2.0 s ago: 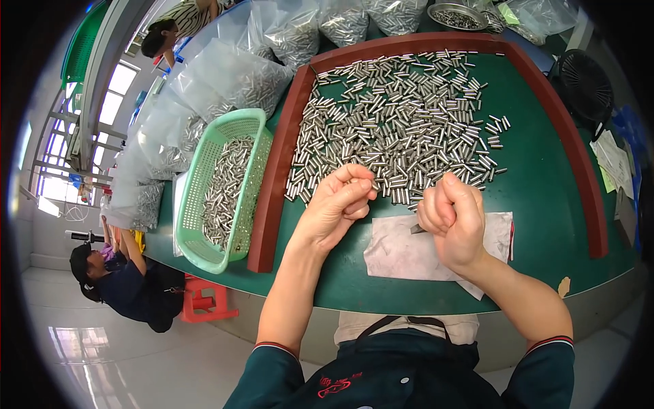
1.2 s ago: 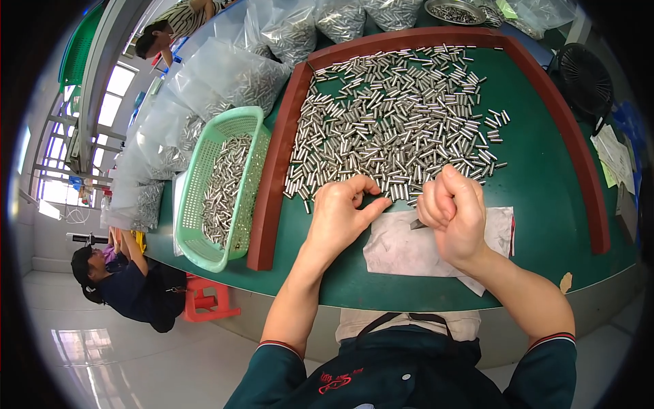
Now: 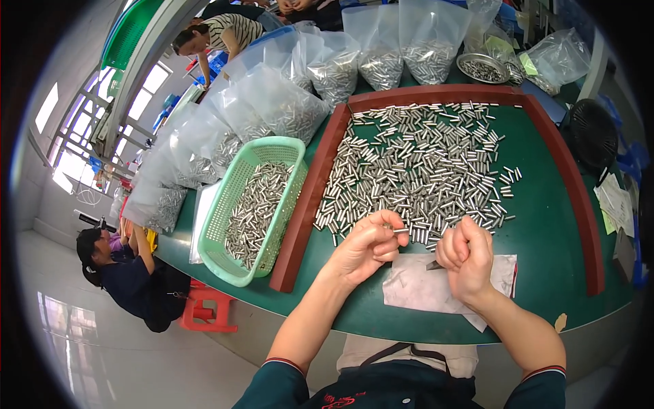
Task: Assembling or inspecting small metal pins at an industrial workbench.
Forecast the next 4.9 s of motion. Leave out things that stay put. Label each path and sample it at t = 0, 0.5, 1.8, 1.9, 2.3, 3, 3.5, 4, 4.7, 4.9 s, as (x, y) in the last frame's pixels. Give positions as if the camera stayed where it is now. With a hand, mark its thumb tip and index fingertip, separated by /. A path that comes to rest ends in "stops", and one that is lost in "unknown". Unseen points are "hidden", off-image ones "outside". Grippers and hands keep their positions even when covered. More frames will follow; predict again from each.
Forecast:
small steel pin: (400, 231) (407, 228) (422, 265) (421, 266) (422, 265) (419, 260) (365, 233) hidden hidden hidden
small steel pin: hidden hidden hidden hidden hidden hidden hidden (383, 217) (405, 252) (419, 265)
left hand: (386, 232)/(394, 224) (396, 229)/(404, 224) (413, 268)/(406, 267) (413, 268)/(406, 266) (413, 268)/(406, 267) (409, 262)/(404, 261) (356, 213)/(372, 223) (374, 222)/(379, 213) (408, 256)/(397, 251) (420, 271)/(407, 263)

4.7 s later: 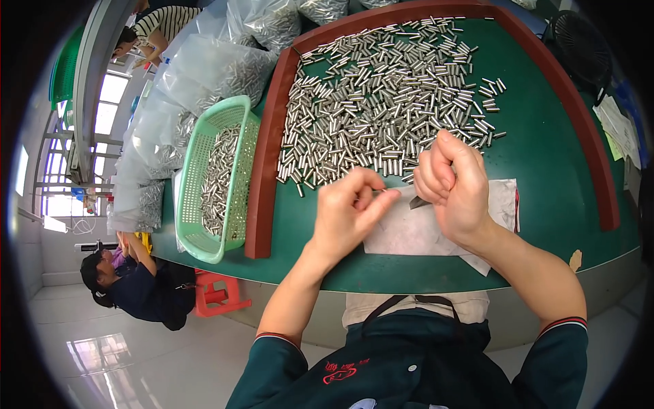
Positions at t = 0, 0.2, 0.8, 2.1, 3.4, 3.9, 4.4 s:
small steel pin: (381, 191) (400, 203) (402, 206) hidden hidden hidden hidden
small steel pin: hidden hidden hidden (361, 174) (397, 198) (405, 204) (405, 204)
left hand: (385, 195)/(371, 191) (403, 211)/(385, 203) (391, 211)/(387, 208) (350, 171)/(367, 160) (387, 201)/(385, 197) (394, 207)/(391, 205) (395, 210)/(388, 208)

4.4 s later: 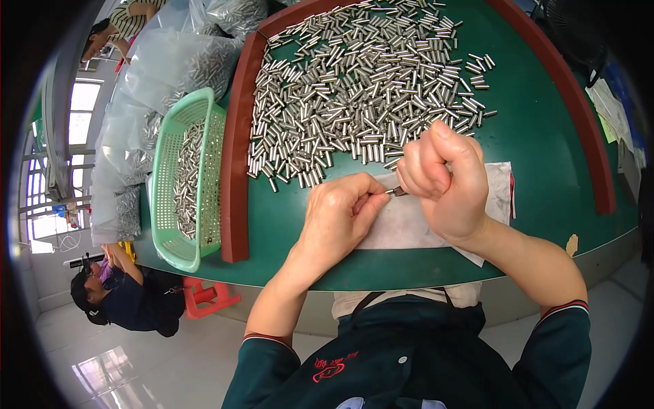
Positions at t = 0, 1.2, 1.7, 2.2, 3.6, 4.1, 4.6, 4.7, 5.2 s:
small steel pin: (389, 192) (340, 162) hidden hidden hidden hidden hidden hidden hidden
small steel pin: hidden hidden hidden (337, 146) (331, 152) (390, 194) (390, 195) (390, 195) (383, 190)
left hand: (379, 200)/(371, 198) (330, 163)/(338, 163) (285, 142)/(303, 160) (333, 156)/(324, 147) (324, 150)/(337, 148) (378, 201)/(375, 199) (378, 202)/(372, 199) (378, 202)/(372, 200) (371, 189)/(366, 190)

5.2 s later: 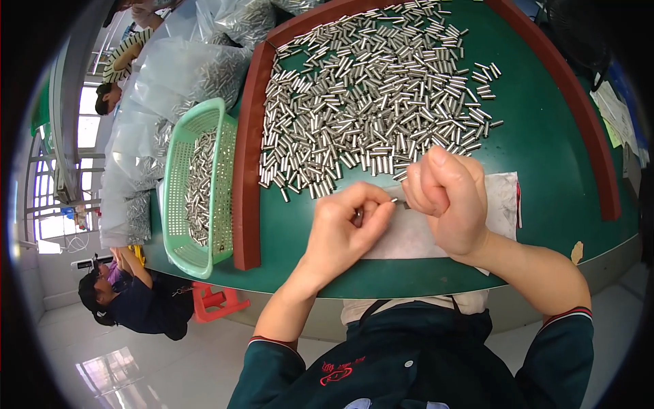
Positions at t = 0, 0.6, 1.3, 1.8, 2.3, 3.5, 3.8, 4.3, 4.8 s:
dark metal scraping blade: (407, 204) (406, 208) (411, 208) (412, 208) (411, 209) (416, 208) (415, 208) (415, 205) (419, 210)
small steel pin: hidden hidden (361, 176) (355, 182) (354, 180) (401, 206) stops
left hand: (381, 201)/(377, 201) (318, 167)/(320, 174) (353, 183)/(348, 179) (342, 177)/(349, 176) (346, 175)/(359, 172) (389, 213)/(382, 208) stops
right hand: (434, 147)/(446, 205) (438, 142)/(451, 196) (437, 139)/(451, 194) (436, 136)/(450, 192) (434, 141)/(448, 193) (444, 138)/(454, 197) (442, 141)/(452, 200) (432, 146)/(443, 196) (438, 141)/(450, 196)

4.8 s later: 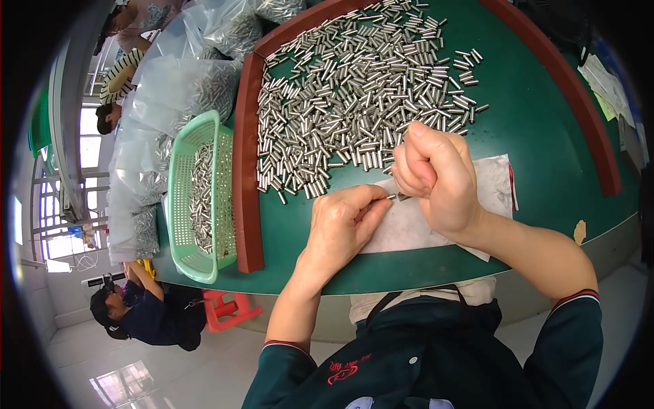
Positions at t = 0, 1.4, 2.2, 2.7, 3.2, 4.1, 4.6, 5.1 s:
small steel pin: (391, 197) (321, 165) hidden hidden hidden hidden hidden hidden
small steel pin: hidden hidden (353, 176) (339, 171) (345, 173) (393, 198) (392, 198) (327, 172)
left hand: (382, 205)/(376, 198) (308, 165)/(320, 164) (344, 180)/(348, 179) (328, 170)/(340, 163) (336, 175)/(348, 169) (382, 204)/(375, 201) (384, 204)/(377, 201) (316, 171)/(321, 178)

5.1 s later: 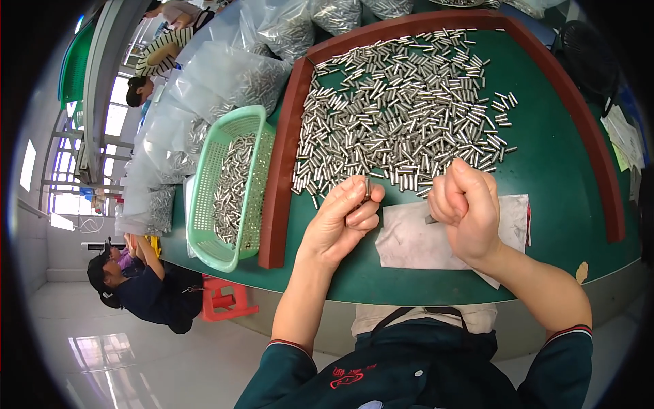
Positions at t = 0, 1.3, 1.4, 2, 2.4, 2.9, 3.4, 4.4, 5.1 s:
small steel pin: hidden (414, 218) (414, 218) (416, 218) (413, 217) (414, 214) (372, 190) hidden hidden
left hand: (357, 184)/(360, 191) (405, 219)/(400, 215) (406, 221)/(400, 217) (409, 221)/(401, 219) (410, 220)/(401, 219) (408, 219)/(401, 215) (360, 181)/(371, 184) (404, 220)/(401, 216) (403, 223)/(401, 219)

